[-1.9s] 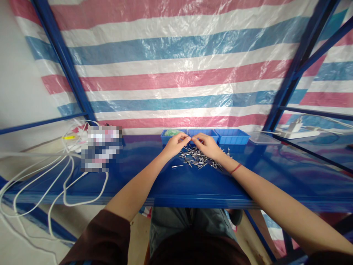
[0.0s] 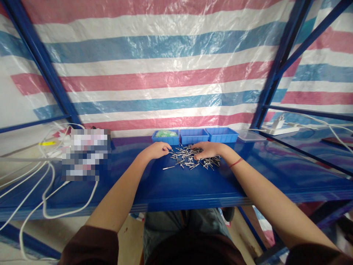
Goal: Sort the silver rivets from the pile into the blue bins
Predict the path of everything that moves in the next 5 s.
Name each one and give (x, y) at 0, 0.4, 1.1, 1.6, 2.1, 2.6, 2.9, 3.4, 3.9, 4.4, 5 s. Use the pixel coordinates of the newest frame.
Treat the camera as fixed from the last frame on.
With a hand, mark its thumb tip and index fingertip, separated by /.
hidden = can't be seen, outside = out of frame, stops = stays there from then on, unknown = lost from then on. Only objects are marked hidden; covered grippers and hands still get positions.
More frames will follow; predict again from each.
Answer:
silver rivet: hidden (164, 146) (165, 147) (171, 147) (180, 138) (180, 138) (179, 141) (182, 138) (200, 128) hidden hidden
silver rivet: hidden hidden hidden hidden hidden hidden hidden hidden hidden (168, 148) (178, 139)
left hand: (167, 153)/(172, 150) (160, 148)/(164, 147) (165, 149)/(165, 151) (171, 147)/(171, 149) (182, 140)/(182, 140) (183, 143)/(183, 141) (184, 145)/(184, 145) (181, 140)/(180, 139) (163, 145)/(166, 145) (167, 149)/(168, 149) (175, 141)/(176, 141)
right hand: (195, 159)/(190, 150) (197, 156)/(192, 151) (196, 155)/(191, 150) (192, 152)/(189, 148) (181, 140)/(180, 139) (181, 139)/(182, 139) (181, 141)/(180, 140) (183, 139)/(181, 139) (201, 129)/(200, 131) (190, 137)/(188, 137) (180, 142)/(180, 141)

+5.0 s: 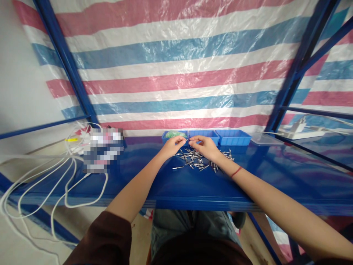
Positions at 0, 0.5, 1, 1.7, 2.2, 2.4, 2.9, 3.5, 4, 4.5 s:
silver rivet: (188, 140) (192, 140) (189, 142) (192, 140) (211, 129) hidden hidden hidden hidden hidden
left hand: (185, 142)/(185, 142) (193, 143)/(193, 142) (196, 147)/(196, 145) (191, 139)/(189, 141) (198, 158)/(195, 148) (200, 163)/(196, 149) (201, 157)/(199, 148) (191, 144)/(194, 142) (199, 158)/(203, 153) (189, 145)/(192, 142)
right hand: (190, 142)/(189, 142) (192, 139)/(192, 140) (190, 141)/(190, 142) (194, 139)/(192, 142) (209, 131)/(209, 132) (202, 152)/(201, 143) (201, 154)/(198, 150) (209, 141)/(206, 141) (209, 155)/(205, 155) (205, 159)/(205, 160)

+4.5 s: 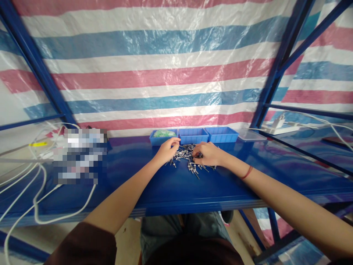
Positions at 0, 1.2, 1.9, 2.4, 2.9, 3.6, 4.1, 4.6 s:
pile of silver rivets: (190, 157) (190, 157) (190, 157) (195, 156) (194, 155) (197, 155) (196, 155) (192, 155)
silver rivet: (179, 142) (188, 144) (197, 125) hidden hidden hidden hidden hidden
left hand: (178, 144)/(181, 141) (187, 145)/(187, 144) (188, 151)/(186, 144) (190, 160)/(191, 156) (187, 152)/(186, 156) (181, 148)/(182, 144) (183, 170)/(179, 148) (184, 171)/(179, 148)
right hand: (195, 159)/(194, 160) (188, 147)/(188, 146) (195, 127)/(195, 124) (196, 160)/(194, 152) (202, 149)/(202, 151) (213, 136)/(213, 141) (213, 173)/(213, 149) (198, 162)/(196, 154)

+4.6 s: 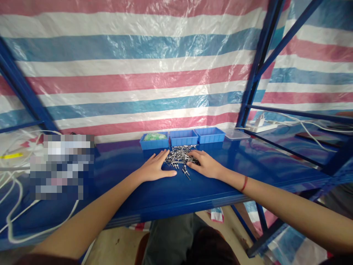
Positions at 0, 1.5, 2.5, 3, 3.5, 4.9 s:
pile of silver rivets: (181, 157) (187, 164) stops
silver rivet: hidden (178, 145) (192, 128) hidden hidden hidden
left hand: (174, 173)/(169, 150) (178, 142)/(178, 141) (178, 145)/(179, 144) (180, 152)/(183, 153) (181, 154)/(183, 151) (177, 145)/(178, 145)
right hand: (188, 163)/(186, 155) (177, 148)/(177, 152) (193, 130)/(192, 132) (185, 156)/(184, 153) (184, 152)/(183, 153) (181, 143)/(184, 145)

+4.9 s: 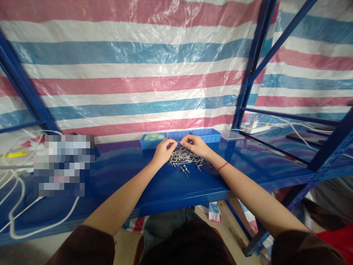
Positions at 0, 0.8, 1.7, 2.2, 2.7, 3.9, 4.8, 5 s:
silver rivet: hidden hidden (183, 151) (180, 146) (178, 142) (192, 127) hidden hidden
left hand: (176, 144)/(177, 144) (178, 150)/(180, 147) (180, 153)/(182, 152) (182, 152)/(182, 150) (177, 143)/(177, 143) (176, 146)/(177, 141) (178, 151)/(180, 150) (178, 152)/(180, 149)
right hand: (180, 142)/(182, 144) (185, 153)/(180, 151) (186, 155)/(184, 156) (180, 145)/(180, 142) (179, 143)/(180, 142) (193, 130)/(192, 130) (184, 153)/(181, 154) (184, 151)/(182, 153)

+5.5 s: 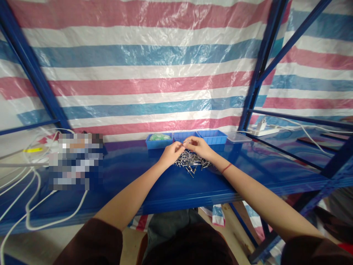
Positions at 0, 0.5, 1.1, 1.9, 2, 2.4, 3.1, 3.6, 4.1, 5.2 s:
silver rivet: hidden hidden hidden hidden hidden hidden (183, 147) (185, 145) (212, 131) hidden
left hand: (185, 148)/(185, 148) (183, 142)/(183, 142) (182, 144)/(183, 144) (183, 153)/(181, 147) (185, 154)/(181, 148) (186, 154)/(183, 148) (185, 149)/(185, 151) (183, 148)/(182, 148) (184, 152)/(184, 151) (185, 157)/(186, 155)
right hand: (184, 145)/(184, 144) (185, 143)/(185, 149) (188, 141)/(187, 141) (190, 154)/(188, 152) (189, 155)/(187, 154) (188, 153)/(187, 155) (183, 146)/(184, 148) (187, 144)/(187, 146) (213, 131)/(213, 132) (196, 152)/(192, 153)

